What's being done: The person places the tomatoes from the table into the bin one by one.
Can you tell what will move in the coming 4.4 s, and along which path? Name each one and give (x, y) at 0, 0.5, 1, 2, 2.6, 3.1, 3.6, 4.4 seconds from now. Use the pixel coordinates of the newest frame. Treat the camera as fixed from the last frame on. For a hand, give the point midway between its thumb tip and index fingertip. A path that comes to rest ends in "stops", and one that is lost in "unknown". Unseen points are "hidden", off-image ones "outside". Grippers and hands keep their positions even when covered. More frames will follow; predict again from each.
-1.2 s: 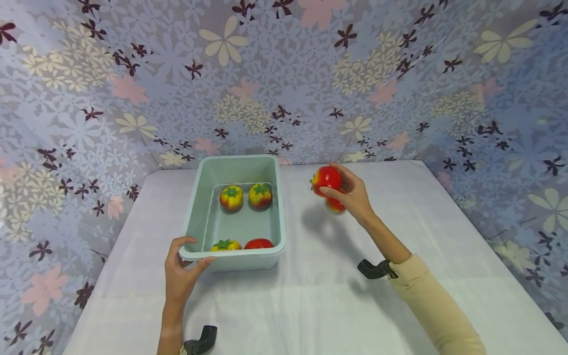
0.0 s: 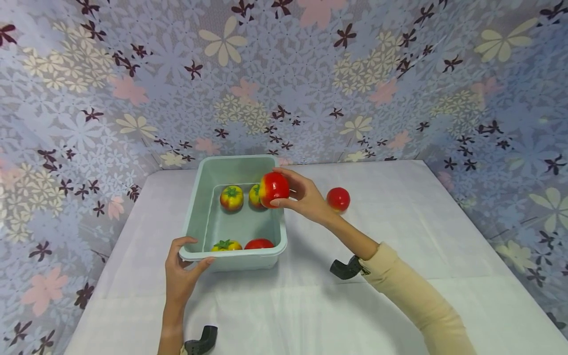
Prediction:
red and yellow tomato: (274, 189) (267, 195) (225, 234) stops
right hand: (280, 184) (276, 189) (280, 191) (320, 177) (337, 178) (346, 184) (345, 193) (346, 195)

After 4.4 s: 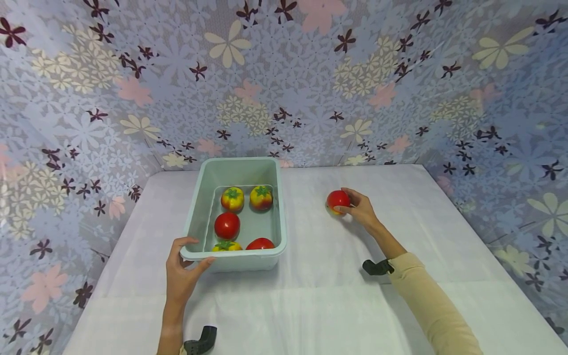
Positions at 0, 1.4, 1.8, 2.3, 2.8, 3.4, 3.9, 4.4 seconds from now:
red and yellow tomato: (338, 203) (322, 190) (304, 187) (277, 186) (257, 195) (259, 224) stops
left hand: (214, 248) (214, 248) (214, 248) (214, 248) (213, 248) (214, 248) (208, 249) (198, 243)
right hand: (346, 198) (330, 184) (313, 182) (286, 181) (266, 192) (276, 188) (299, 187) (322, 190)

